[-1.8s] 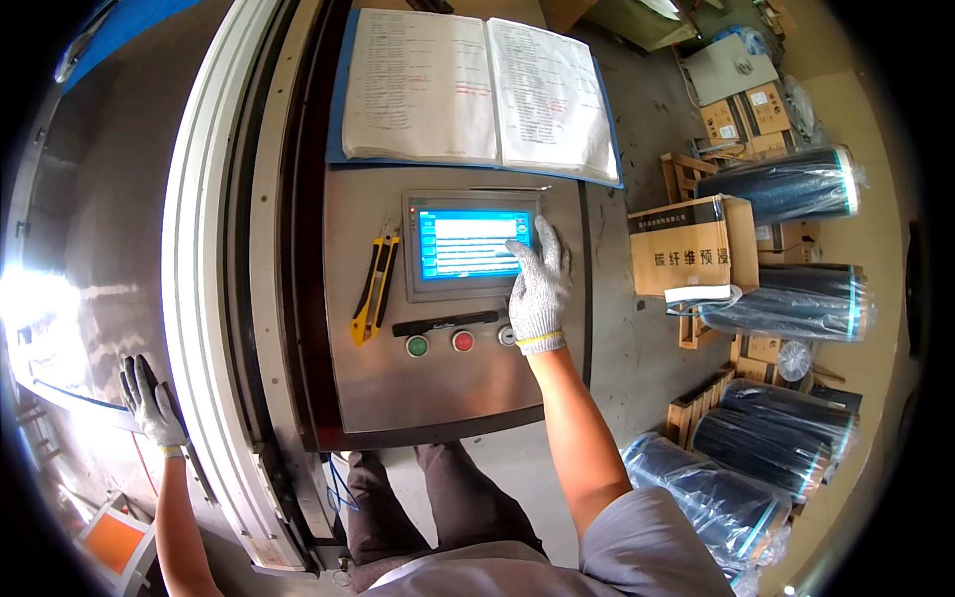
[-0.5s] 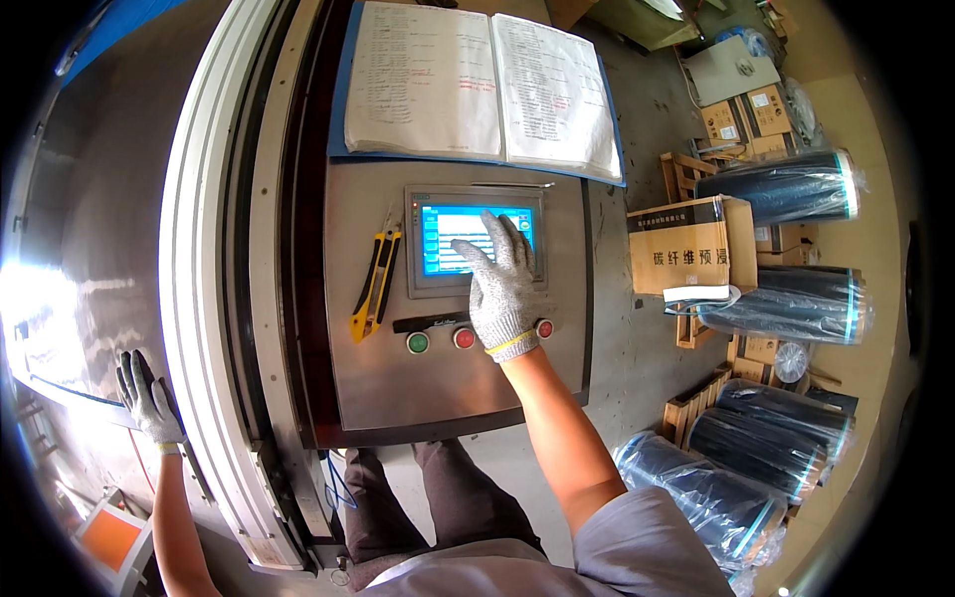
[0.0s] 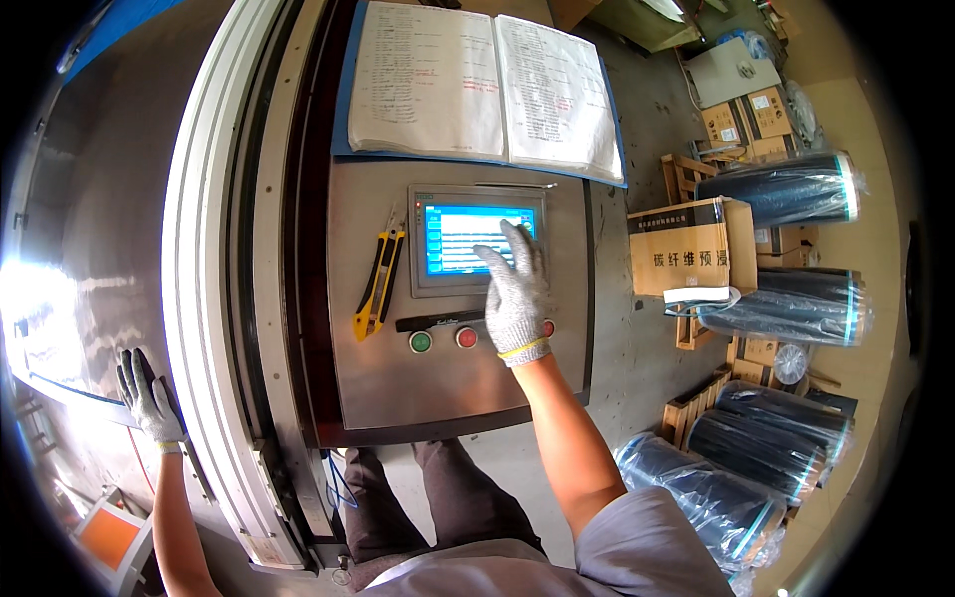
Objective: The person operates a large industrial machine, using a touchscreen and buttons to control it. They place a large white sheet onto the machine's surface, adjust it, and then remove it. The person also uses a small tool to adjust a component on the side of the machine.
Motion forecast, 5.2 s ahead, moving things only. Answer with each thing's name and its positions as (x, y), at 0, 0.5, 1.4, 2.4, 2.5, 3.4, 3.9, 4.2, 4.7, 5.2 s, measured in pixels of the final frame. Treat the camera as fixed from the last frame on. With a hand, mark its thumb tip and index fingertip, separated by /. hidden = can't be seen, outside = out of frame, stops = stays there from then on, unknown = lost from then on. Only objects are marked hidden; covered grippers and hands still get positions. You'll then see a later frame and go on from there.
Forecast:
right hand: (497, 275)/(479, 253) (523, 295)/(516, 269) (423, 347)/(436, 330) (423, 344)/(437, 327) (422, 344)/(437, 328) (422, 343)/(438, 324) (424, 337)/(459, 320) stops

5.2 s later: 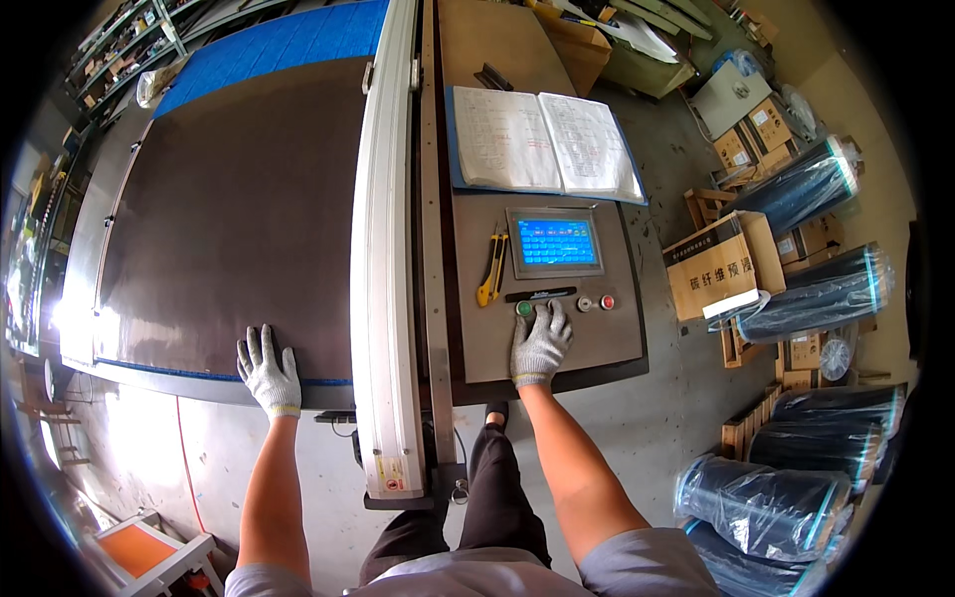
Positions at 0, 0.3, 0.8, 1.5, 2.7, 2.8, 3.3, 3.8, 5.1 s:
long narrow offcut strip: hidden hidden hidden hidden (433, 201) (433, 201) (433, 201) (510, 325) (774, 303)
right hand: (521, 317)/(541, 307) (523, 316)/(540, 307) (522, 317)/(540, 307) (520, 316)/(541, 307) (516, 327)/(531, 309) (488, 351)/(497, 324) (458, 405)/(452, 398) (547, 380)/(538, 384) (815, 305)/(812, 303)

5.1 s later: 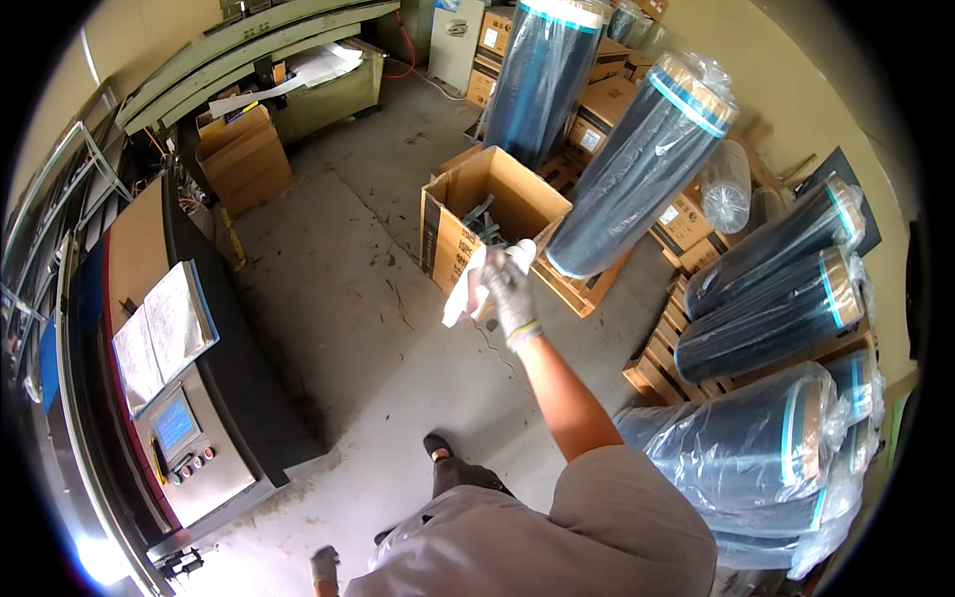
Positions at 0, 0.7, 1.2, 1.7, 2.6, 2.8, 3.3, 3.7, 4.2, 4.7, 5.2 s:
long narrow offcut strip: (475, 281) (527, 267) (527, 267) hidden hidden hidden hidden hidden hidden hidden hidden
left hand: (328, 549)/(331, 546) (349, 565)/(352, 566) (312, 562)/(321, 573) outside (210, 566)/(220, 569) (173, 553)/(185, 556) (162, 561)/(181, 558) (172, 559)/(189, 558) (175, 555)/(188, 557) (163, 556)/(174, 559) (166, 555)/(177, 558)
right hand: (484, 268)/(483, 267) (506, 343)/(511, 343) (405, 411)/(409, 407) (294, 488)/(294, 480) (272, 486)/(262, 461) (272, 484)/(263, 456) (259, 501)/(246, 469) (244, 507)/(241, 478) stops

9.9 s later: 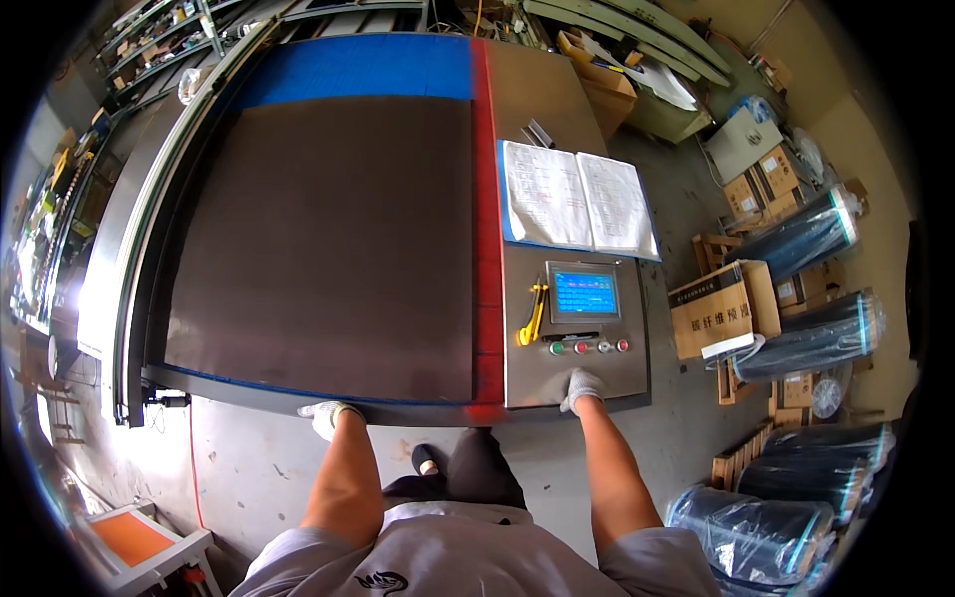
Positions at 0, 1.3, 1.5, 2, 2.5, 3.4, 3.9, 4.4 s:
large sheet, dark brown with white backing: (331, 242) (323, 232) (315, 228) (290, 223) (317, 233) (290, 158) (318, 161) (312, 183)
left hand: (308, 409)/(314, 415) (430, 410)/(416, 362) (411, 395)/(401, 352) (341, 366)/(337, 342) (261, 400)/(257, 384) (196, 267)/(204, 274) (176, 236)/(187, 242) (188, 321)/(174, 302)
right hand: (562, 411)/(580, 381) (448, 349)/(460, 353) (423, 326)/(421, 335) (371, 293)/(363, 297) (478, 245)/(478, 225) (286, 272)/(290, 298) (333, 255)/(300, 251) (405, 282)/(413, 277)

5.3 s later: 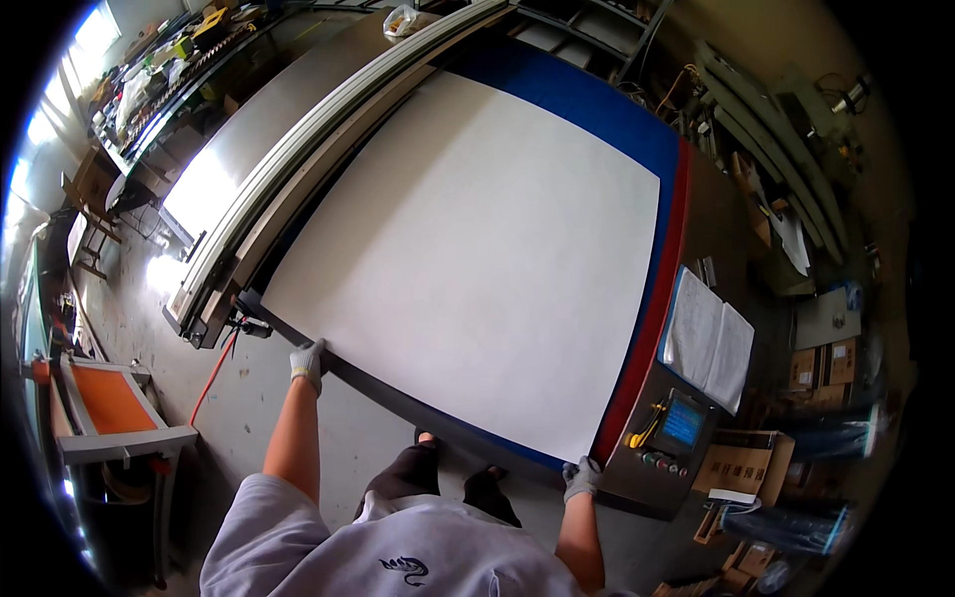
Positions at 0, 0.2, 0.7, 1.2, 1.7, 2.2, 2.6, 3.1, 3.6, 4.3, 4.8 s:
large sheet, dark brown with white backing: (477, 261) (487, 260) (511, 255) (522, 265) (527, 267) (528, 267) (540, 287) (540, 287) (540, 287) (540, 287) (506, 308)
left hand: (324, 339)/(323, 342) (332, 343)/(332, 347) (323, 332)/(321, 336) (324, 333)/(321, 336) (324, 332)/(321, 335) (321, 327)/(319, 330) (318, 332)/(311, 338) (528, 398)/(529, 372) (529, 400)/(531, 374) (502, 408)/(495, 391) (496, 447)/(497, 447)
right hand: (584, 455)/(584, 457) (582, 454)/(578, 458) (565, 457)/(562, 464) (564, 463)/(560, 471) (561, 462)/(557, 470) (560, 460)/(557, 469) (587, 468)/(582, 477) (658, 469)/(669, 465) (656, 473)/(668, 466) (570, 474)/(589, 456) (563, 469)/(575, 451)

